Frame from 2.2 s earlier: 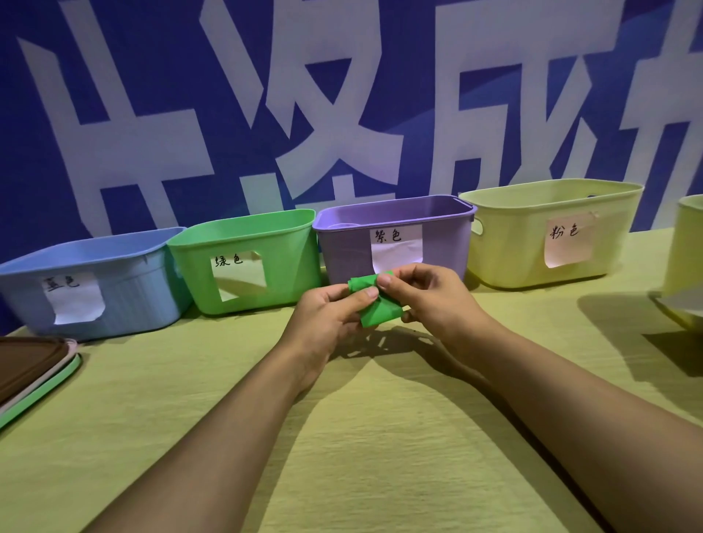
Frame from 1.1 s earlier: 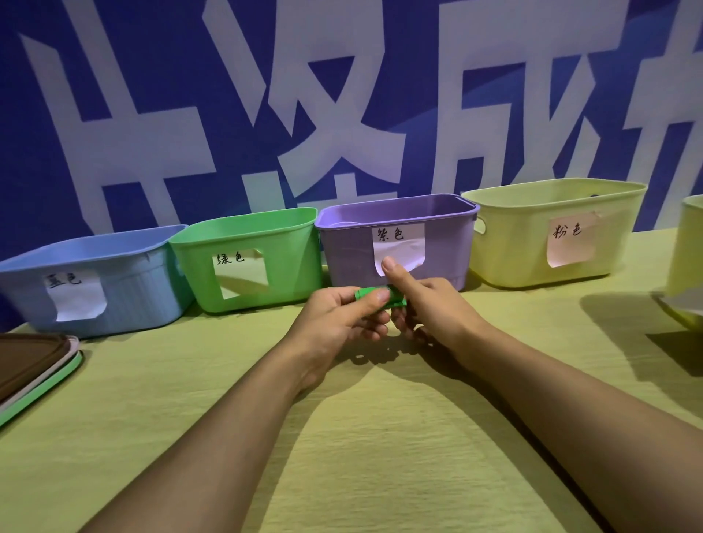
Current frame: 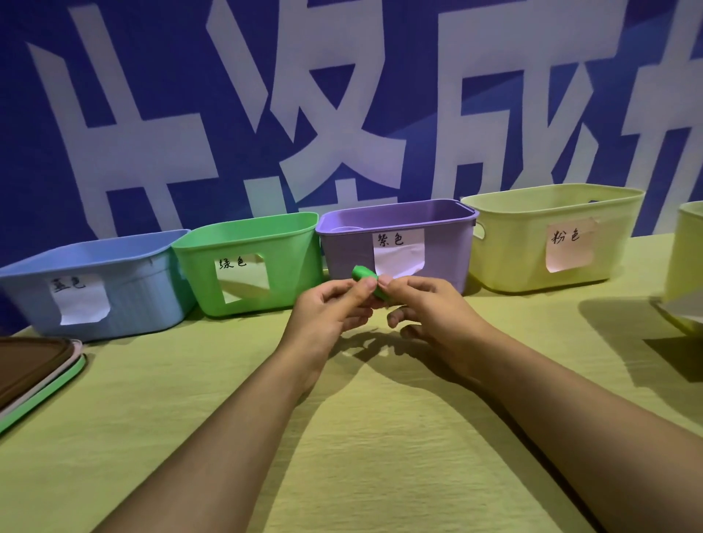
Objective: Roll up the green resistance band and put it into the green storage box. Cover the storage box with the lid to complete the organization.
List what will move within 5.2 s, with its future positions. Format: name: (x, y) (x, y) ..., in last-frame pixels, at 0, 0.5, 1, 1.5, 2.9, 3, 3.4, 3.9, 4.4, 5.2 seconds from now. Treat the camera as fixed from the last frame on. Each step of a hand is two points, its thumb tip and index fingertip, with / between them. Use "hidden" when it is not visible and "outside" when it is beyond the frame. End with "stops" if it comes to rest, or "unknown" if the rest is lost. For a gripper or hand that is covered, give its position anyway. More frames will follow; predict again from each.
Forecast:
green resistance band: (369, 279) (365, 266) (292, 216) (301, 221) hidden hidden hidden hidden hidden hidden
brown lid: (26, 366) (26, 366) (26, 366) (26, 366) outside outside outside outside (554, 150) outside
left hand: (372, 281)/(375, 286) (365, 280)/(370, 278) (289, 219)/(290, 222) (304, 221)/(290, 228) outside outside outside outside (386, 162)/(386, 192) outside
right hand: (380, 277)/(372, 298) (377, 272)/(363, 296) (366, 290)/(374, 272) (364, 295)/(372, 284) (132, 344)/(160, 310) (123, 350)/(150, 318) (121, 334)/(152, 308) (195, 234)/(225, 218) (573, 130)/(590, 119) outside

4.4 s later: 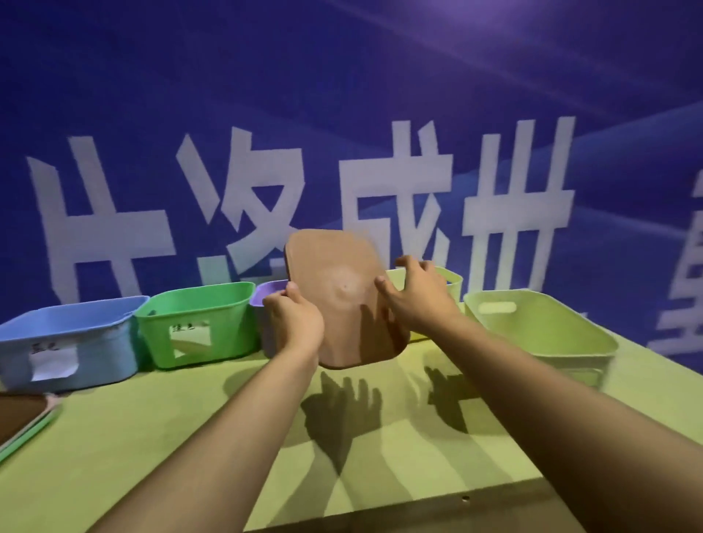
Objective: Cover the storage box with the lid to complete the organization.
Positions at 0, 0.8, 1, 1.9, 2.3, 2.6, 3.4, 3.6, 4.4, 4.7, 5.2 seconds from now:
brown lid: (344, 297) (537, 314) (539, 317) (537, 332) (541, 332) (506, 317) stops
brown lid: (20, 415) (20, 415) (20, 415) (20, 415) (20, 415) (20, 415) (20, 415) outside (192, 313) (340, 271) (414, 249)
left hand: (283, 283)/(288, 294) (486, 303)/(486, 303) (488, 305)/(482, 309) (506, 304)/(486, 289) (506, 306)/(487, 292) (477, 288)/(464, 276) outside outside (158, 274)/(162, 279) (291, 233)/(290, 232) (369, 254)/(350, 247)
right hand: (375, 273)/(394, 260) (562, 300)/(568, 302) (562, 303)/(566, 310) (521, 299)/(515, 291) (521, 298)/(515, 291) (498, 283)/(498, 272) (140, 376)/(150, 364) (139, 378)/(149, 369) (255, 265)/(284, 232) (380, 230)/(381, 216) (456, 241)/(461, 243)

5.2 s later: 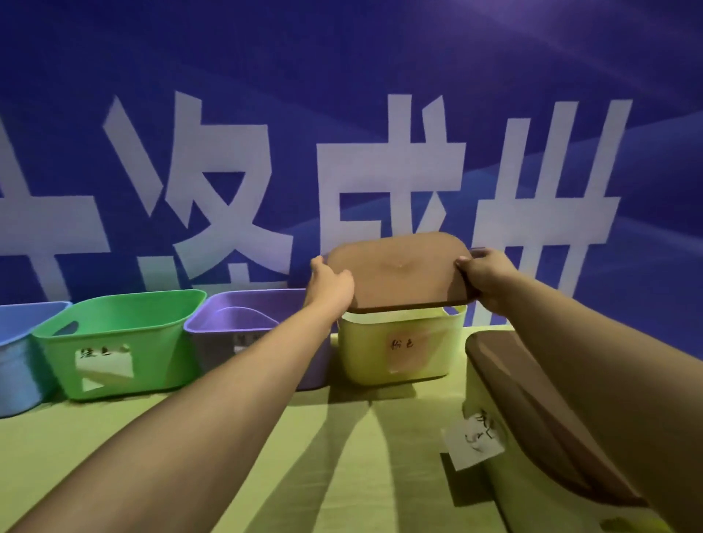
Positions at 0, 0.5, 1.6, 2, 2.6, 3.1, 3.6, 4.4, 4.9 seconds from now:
brown lid: (400, 270) (404, 299) (404, 303) (406, 305) (404, 308) (396, 306) stops
left hand: (342, 270)/(321, 258) (356, 304)/(349, 295) (355, 311)/(357, 294) (372, 294)/(359, 289) (392, 295)/(378, 285) (369, 281)/(357, 273) (134, 348)/(129, 332) outside outside
right hand: (459, 260)/(467, 261) (438, 289)/(453, 297) (433, 287)/(456, 298) (434, 292)/(451, 281) (413, 296)/(421, 287) (407, 287)/(417, 281) (189, 334)/(205, 322) outside outside

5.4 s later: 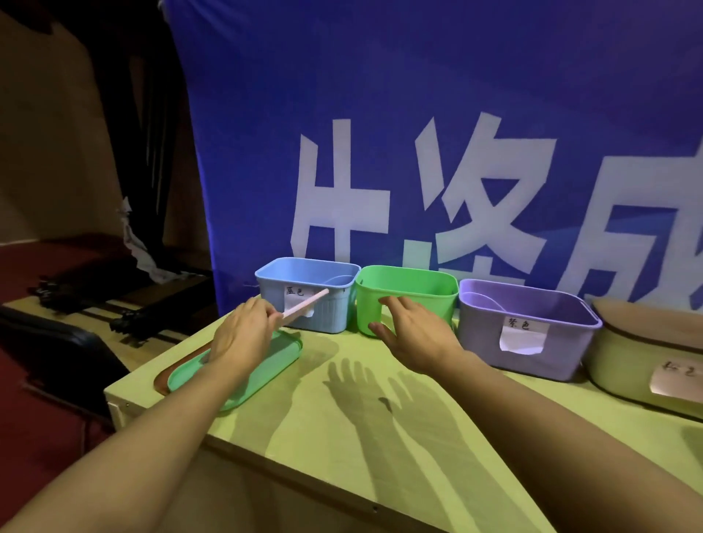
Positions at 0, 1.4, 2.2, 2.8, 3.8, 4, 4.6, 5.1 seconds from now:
pink lid: (288, 313) (547, 276) (545, 293) (547, 292) (548, 294) (548, 295) (529, 298) (526, 299)
left hand: (275, 309)/(272, 314) (477, 278)/(462, 272) (476, 282)/(464, 284) (487, 305)/(484, 301) (499, 292)/(481, 303) (507, 278)/(492, 275) (516, 291)/(492, 277) (519, 294)/(490, 280)
right hand: (371, 321)/(381, 297) (545, 316)/(541, 287) (547, 319)/(535, 296) (548, 311)/(542, 308) (552, 321)/(534, 303) (536, 321)/(532, 309) (521, 292)/(532, 284) (520, 294)/(531, 287)

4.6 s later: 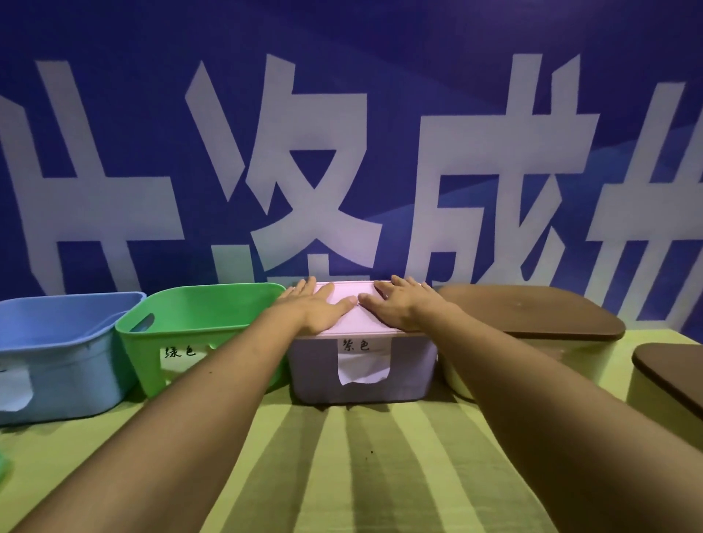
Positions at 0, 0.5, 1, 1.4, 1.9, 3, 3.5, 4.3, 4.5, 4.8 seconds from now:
pink lid: (358, 308) (356, 309) (359, 308) (343, 309) stops
green lid: outside outside outside outside outside outside (132, 299) (207, 303) stops
left hand: (353, 295)/(330, 279) (357, 298)/(329, 283) (349, 296)/(325, 284) (303, 288)/(286, 270) outside outside (88, 290)/(33, 253) (177, 290)/(167, 287) (177, 291)/(169, 286) (177, 294)/(174, 292)
right hand: (359, 295)/(375, 280) (360, 298)/(376, 284) (361, 294)/(384, 288) (347, 282)/(364, 273) (67, 413)/(111, 378) outside/(55, 309) (228, 249)/(255, 240) (245, 284)/(273, 278) (246, 287)/(272, 280) (247, 293)/(274, 277)

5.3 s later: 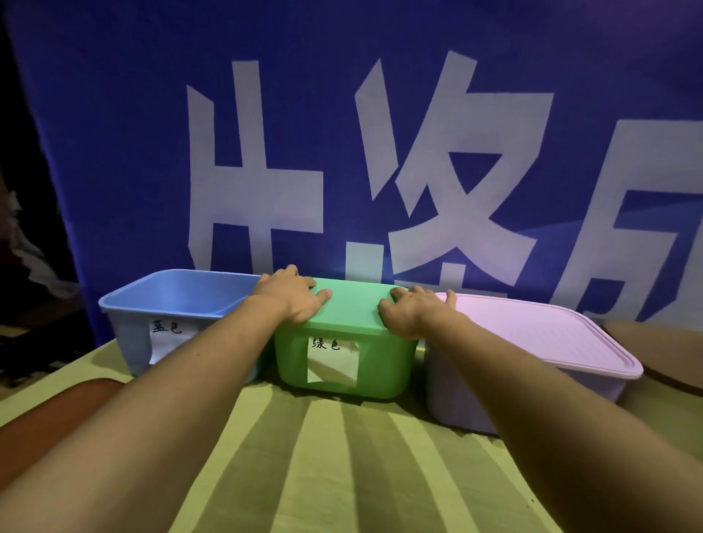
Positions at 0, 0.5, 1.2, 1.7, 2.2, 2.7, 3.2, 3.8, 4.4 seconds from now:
green lid: (349, 304) (334, 305) stops
orange-brown ridged lid: (49, 423) (49, 423) (87, 430) (148, 343) (239, 267) (239, 291) stops
left hand: (328, 287)/(313, 278) (261, 286)/(250, 274) outside/(9, 484) outside (123, 262)/(87, 243) (149, 278)/(126, 272) (152, 281)/(163, 268) (191, 278)/(184, 259) (195, 281)/(189, 265)
right hand: (382, 299)/(393, 289) (342, 296)/(354, 292) (55, 467)/(103, 416) (147, 317)/(167, 315) (247, 265)/(281, 250) (237, 283)/(279, 276) (234, 292)/(255, 284) (216, 284)/(250, 265) (217, 286)/(253, 277)

